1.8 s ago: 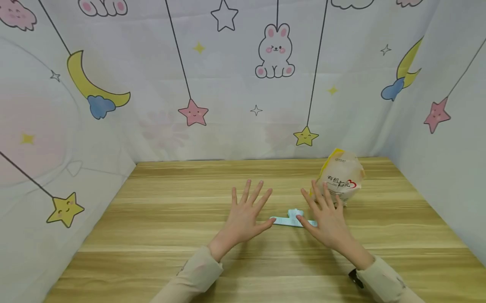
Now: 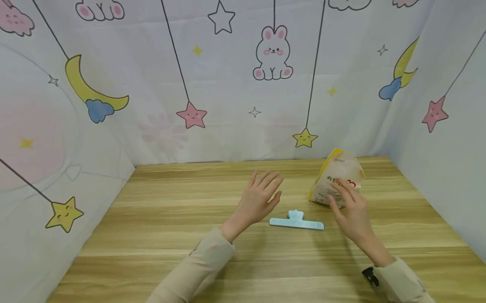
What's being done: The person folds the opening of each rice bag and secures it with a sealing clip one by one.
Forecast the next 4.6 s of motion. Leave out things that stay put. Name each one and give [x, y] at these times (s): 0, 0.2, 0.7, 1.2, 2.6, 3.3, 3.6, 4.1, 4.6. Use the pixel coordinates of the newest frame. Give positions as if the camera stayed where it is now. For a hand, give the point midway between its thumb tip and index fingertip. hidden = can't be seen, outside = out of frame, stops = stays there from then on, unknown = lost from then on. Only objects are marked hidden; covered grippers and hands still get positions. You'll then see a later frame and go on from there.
left hand: [276, 184] [278, 181] [282, 176] [286, 172] [314, 156] [346, 155] [353, 161] [353, 164] [353, 166]
right hand: [324, 190] [328, 190] [340, 186] [350, 182] [364, 174] stops

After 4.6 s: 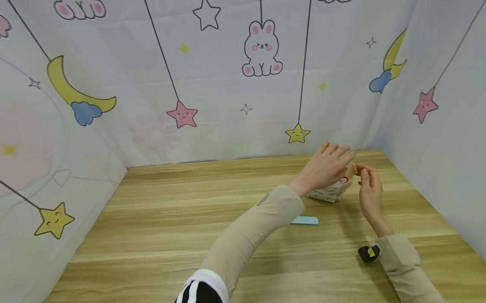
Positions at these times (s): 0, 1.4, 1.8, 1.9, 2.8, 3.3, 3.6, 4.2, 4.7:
left hand: [345, 160] [344, 172] [344, 172] [344, 172] [347, 173] [347, 175] [346, 176] [345, 176] [342, 173]
right hand: [354, 166] [348, 174] [346, 174] [346, 174] [344, 171] [345, 173] stops

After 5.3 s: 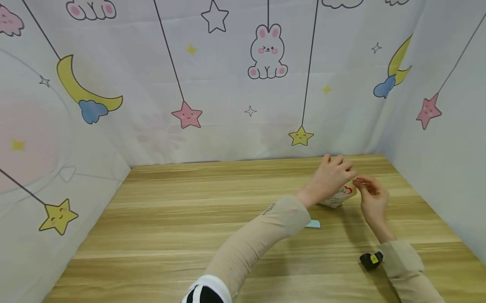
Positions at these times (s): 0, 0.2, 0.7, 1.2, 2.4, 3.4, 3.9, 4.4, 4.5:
left hand: [344, 175] [344, 175] [344, 173] [344, 173] [352, 168] [345, 165] [343, 166] [327, 167] [326, 169]

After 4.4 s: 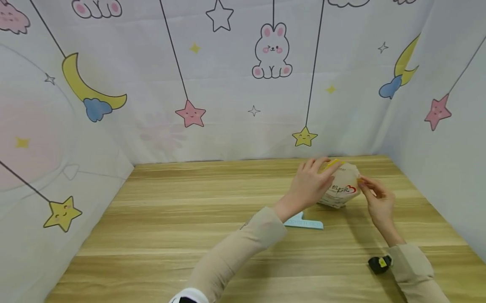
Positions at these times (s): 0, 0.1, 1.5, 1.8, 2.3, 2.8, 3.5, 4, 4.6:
left hand: [332, 169] [330, 171] [304, 201] [298, 204] [291, 209] [293, 212] [291, 216] [293, 216] [296, 215]

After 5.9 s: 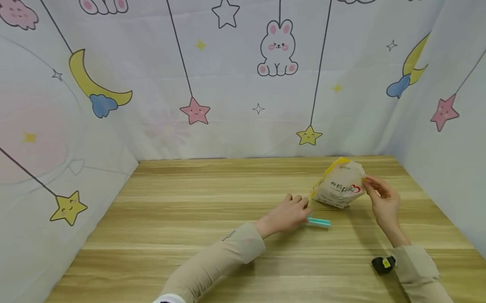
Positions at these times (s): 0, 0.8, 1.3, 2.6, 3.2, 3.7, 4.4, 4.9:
light blue sealing clip: [305, 220] [323, 206] [335, 194] [339, 159] [344, 151] [348, 153] [352, 155] [358, 158]
left hand: [302, 217] [317, 204] [327, 193] [338, 161] [346, 154] [350, 151] [359, 154] [364, 166]

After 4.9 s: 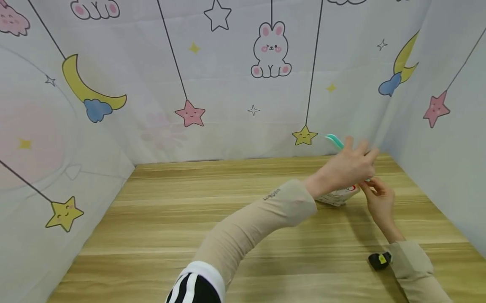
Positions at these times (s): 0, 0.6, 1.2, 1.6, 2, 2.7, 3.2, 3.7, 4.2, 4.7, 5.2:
light blue sealing clip: [351, 157] [346, 157] [357, 162] [357, 165] [356, 167] [357, 169] [356, 169] [356, 169] stops
left hand: [357, 165] [356, 166] [364, 169] [363, 171] [364, 174] [364, 176] [364, 179] [366, 179] [365, 177] [368, 178] [369, 180]
right hand: [353, 178] [354, 179] [357, 181] [358, 183] [359, 187] stops

